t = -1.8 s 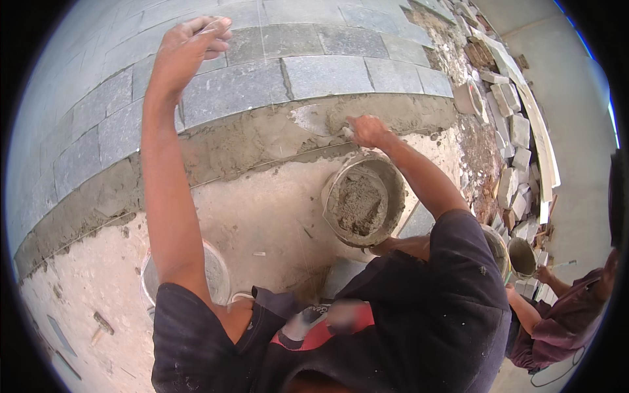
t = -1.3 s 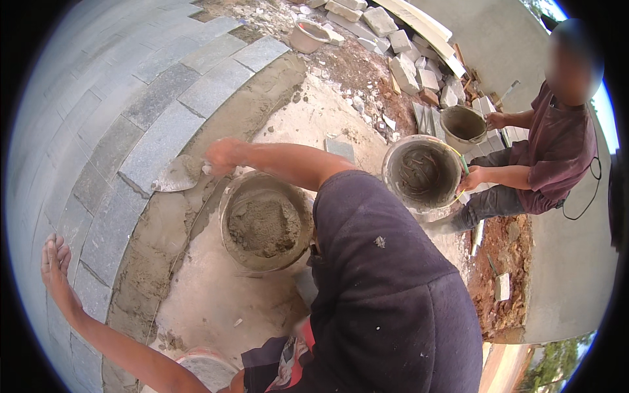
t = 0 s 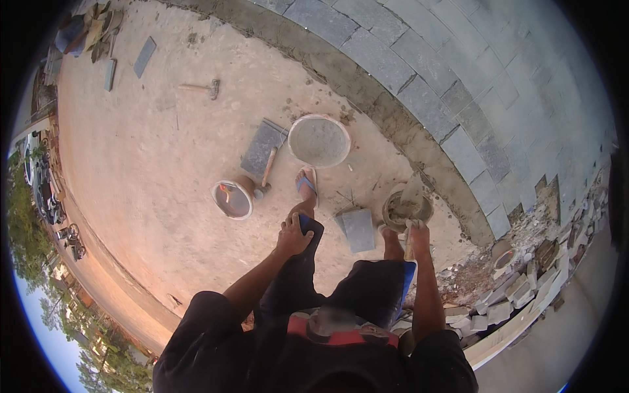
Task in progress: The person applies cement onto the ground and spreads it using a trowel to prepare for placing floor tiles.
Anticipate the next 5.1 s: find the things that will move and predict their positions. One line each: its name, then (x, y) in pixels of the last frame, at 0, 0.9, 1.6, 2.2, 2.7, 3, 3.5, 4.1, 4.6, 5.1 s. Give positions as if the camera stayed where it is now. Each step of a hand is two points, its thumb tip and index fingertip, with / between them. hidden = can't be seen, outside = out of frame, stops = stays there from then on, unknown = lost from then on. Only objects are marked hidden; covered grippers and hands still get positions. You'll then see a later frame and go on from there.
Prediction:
steel trowel with wooden handle: (413, 204) (387, 209) (348, 222) (293, 236) (296, 242) (297, 235) (297, 237) (320, 221) (374, 173) (392, 146)
small bucket of water with a brush in it: (234, 198) (234, 198) (234, 198) (240, 199) (227, 200) (216, 208) (205, 215) (205, 215) hidden hidden
left hand: (311, 234)/(295, 213) (267, 159)/(265, 156) (231, 201)/(227, 200) (216, 193)/(215, 193) (219, 218)/(219, 220) (206, 222)/(206, 226) (198, 227)/(201, 230) (226, 219)/(226, 215) (258, 165)/(258, 160) (293, 131)/(291, 126)
right hand: (409, 221)/(409, 223) (386, 210)/(382, 212) (349, 223)/(347, 222) (290, 254)/(293, 253) (292, 257)/(295, 255) (291, 259)/(293, 257) (289, 260)/(291, 259) (313, 234)/(313, 233) (368, 185)/(368, 181) (387, 155)/(383, 154)

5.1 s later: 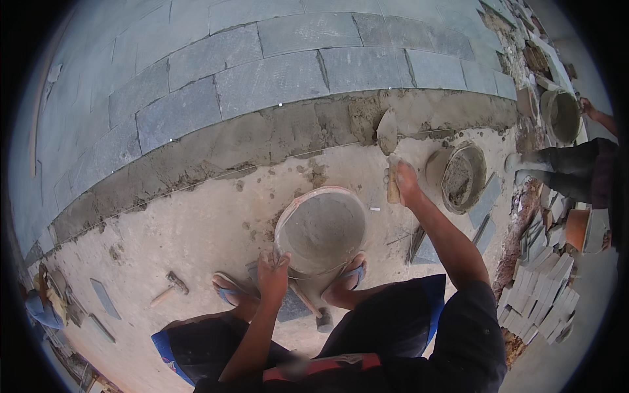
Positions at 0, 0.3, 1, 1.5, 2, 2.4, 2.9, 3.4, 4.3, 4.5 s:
steel trowel with wooden handle: (388, 143) (373, 138) (376, 142) (353, 129) (363, 125) (373, 123) (334, 128) (324, 134) (388, 118) (386, 118)
white-rimmed orange bucket of grey cement: (321, 233) (322, 233) (232, 265) (208, 249) stops
left hand: (284, 253)/(275, 249) (277, 247)/(287, 251) (177, 268)/(196, 267) (153, 267)/(171, 256) (204, 283)/(177, 261) (226, 287)/(206, 265) (242, 292)/(222, 267) (245, 302)/(224, 276) (253, 301)/(232, 274) (253, 298)/(233, 272)
right hand: (396, 159)/(390, 162) (372, 149)/(365, 158) (373, 151)/(367, 159) (357, 152)/(358, 155) (363, 137)/(358, 143) (373, 136)/(369, 143) (335, 146)/(333, 153) (327, 154)/(325, 160) (390, 141)/(393, 143) (391, 141)/(392, 143)

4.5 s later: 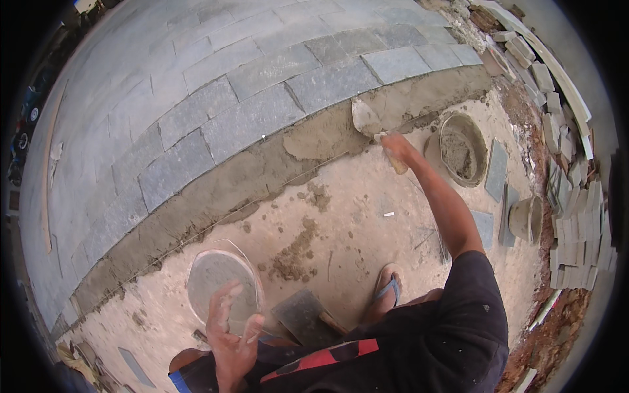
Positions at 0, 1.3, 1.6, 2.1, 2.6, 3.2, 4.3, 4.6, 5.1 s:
steel trowel with wooden handle: (369, 124) (325, 149) (303, 157) (388, 115) (392, 105) (379, 103) (399, 117) (372, 117) (384, 107)
left hand: (265, 316)/(240, 291) (271, 327)/(246, 301) (271, 329)/(245, 301) (275, 324)/(250, 294) (287, 307)/(261, 278) (286, 294)/(262, 267) (282, 313)/(252, 282) (292, 306)/(269, 277) (295, 301)/(269, 271)
right hand: (380, 142)/(383, 145) (336, 171)/(339, 168) (318, 175)/(326, 174) (395, 141)/(400, 144) (384, 111)/(379, 116) (370, 102)/(372, 106) (393, 124)/(388, 126) (367, 125)/(365, 129) (373, 110)/(371, 113)

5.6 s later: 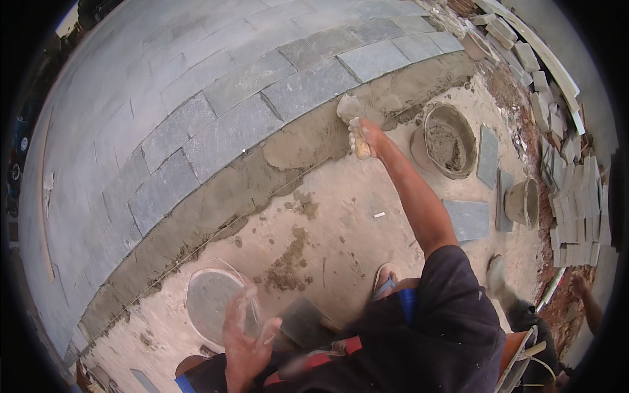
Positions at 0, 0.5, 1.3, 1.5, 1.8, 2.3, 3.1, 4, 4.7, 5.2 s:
steel trowel with wooden handle: (352, 115) (350, 122) (396, 115) (388, 118) (394, 120) (342, 145) (448, 122) (449, 151) (448, 126) (269, 154)
white-rimmed orange bucket of grey cement: (222, 307) (222, 307) (222, 307) (222, 307) (222, 307) (222, 307) (223, 309) (199, 339) (178, 375) (178, 375)
left hand: (282, 321)/(253, 291) (286, 326)/(257, 297) (284, 336)/(254, 308) (284, 333)/(255, 305) (285, 331)/(255, 302) (257, 343)/(223, 312) (187, 312)/(188, 309) (173, 349)/(176, 349) (125, 324)/(126, 321) (63, 218)/(67, 210)
right hand: (352, 122)/(349, 127) (350, 133)/(351, 139) (389, 131)/(390, 132) (394, 132)/(392, 135) (397, 128)/(393, 133) (359, 153)/(356, 160) (462, 147)/(464, 131) (462, 163)/(461, 168) (466, 153)/(458, 147) (318, 168)/(310, 145)

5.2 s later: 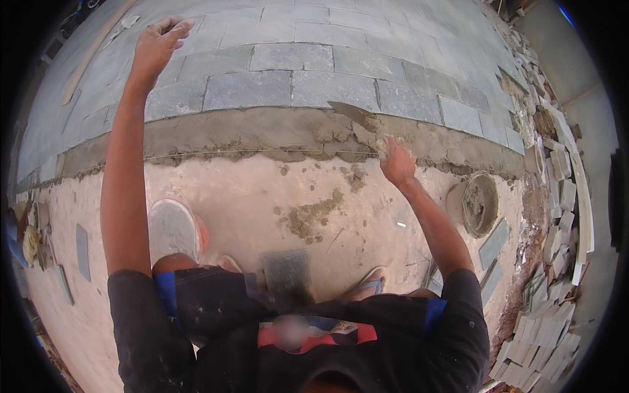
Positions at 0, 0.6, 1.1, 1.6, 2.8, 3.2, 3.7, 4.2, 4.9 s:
steel trowel with wooden handle: (362, 122) (340, 139) (365, 141) (361, 137) (351, 142) (336, 139) (336, 144) (367, 139) (329, 150)
left hand: (190, 22)/(187, 25) (220, 4)/(222, 9) (235, 17)/(233, 23) (253, 19)/(250, 24) (258, 16)/(259, 20) (251, 17)/(252, 21) (263, 18)/(263, 22) (253, 15)/(250, 19) (254, 14)/(257, 18)
right hand: (389, 155)/(393, 136) (366, 162)/(371, 146) (389, 162)/(391, 158) (378, 154)/(379, 155) (371, 161)/(374, 163) (352, 159)/(355, 160) (357, 167)/(365, 157) (380, 163)/(387, 158) (340, 177)/(341, 177)

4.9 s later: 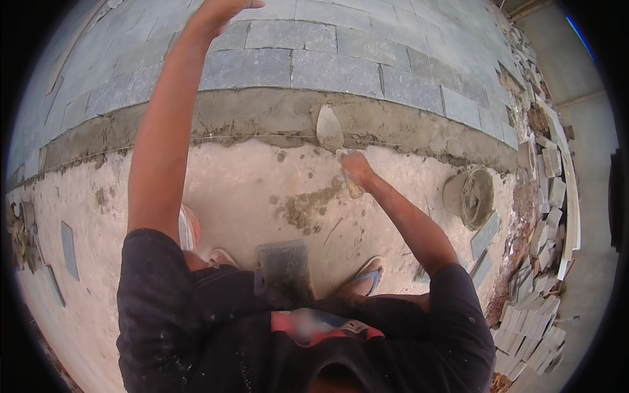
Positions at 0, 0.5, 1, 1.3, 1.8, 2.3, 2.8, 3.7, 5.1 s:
steel trowel with wooden handle: (332, 136) (328, 126) (385, 129) (375, 125) (370, 122) (390, 125) (408, 136) (484, 202) (479, 197)
mortar-caked bucket of wet mortar: (470, 197) (470, 197) (470, 197) (470, 197) (470, 197) (470, 197) (470, 197) (470, 197) (433, 175)
left hand: outside outside outside outside outside outside/(272, 5) (285, 6)/(281, 10) (360, 106)/(354, 105) (422, 162)/(417, 157)
right hand: (342, 165)/(342, 165) (337, 158)/(347, 151) (389, 155)/(399, 155) (385, 147)/(390, 152) (384, 148)/(391, 145) (401, 150)/(407, 152) (415, 156)/(419, 160) (482, 216)/(481, 217) (479, 215)/(473, 207)

